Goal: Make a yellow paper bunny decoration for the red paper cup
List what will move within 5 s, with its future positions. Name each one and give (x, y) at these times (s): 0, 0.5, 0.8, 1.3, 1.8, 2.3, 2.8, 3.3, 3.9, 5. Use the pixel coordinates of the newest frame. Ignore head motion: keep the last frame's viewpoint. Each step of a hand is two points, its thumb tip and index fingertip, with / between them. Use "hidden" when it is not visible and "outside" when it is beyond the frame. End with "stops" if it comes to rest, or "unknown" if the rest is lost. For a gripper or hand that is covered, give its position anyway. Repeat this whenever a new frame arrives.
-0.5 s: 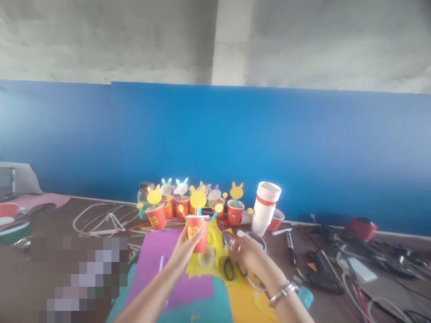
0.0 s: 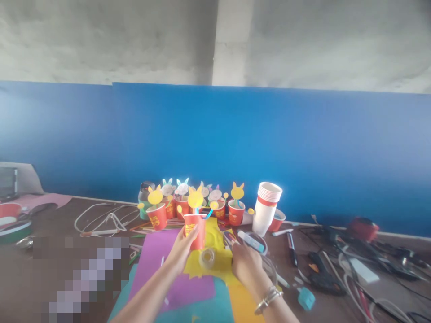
red paper cup with yellow bunny: (195, 231) (196, 231) (196, 230) (199, 231) (199, 232) (200, 233) (200, 232) (200, 232) (202, 234) (206, 237)
left hand: (200, 225)/(201, 223) (203, 229)/(198, 216) (200, 225)/(199, 220) (203, 225)/(203, 222) (204, 224)/(201, 219) (205, 225)/(200, 216) (204, 224)/(201, 217) (206, 226)/(202, 219) (206, 226)/(204, 221) (213, 235)/(210, 222)
right hand: (241, 262)/(234, 256) (235, 259)/(232, 249) (232, 260)/(228, 249) (203, 252)/(200, 257) (196, 250)/(195, 266) (191, 253)/(192, 270) (191, 255)/(190, 271) (192, 257)/(190, 273) (197, 252)/(197, 268) (222, 226)/(224, 237)

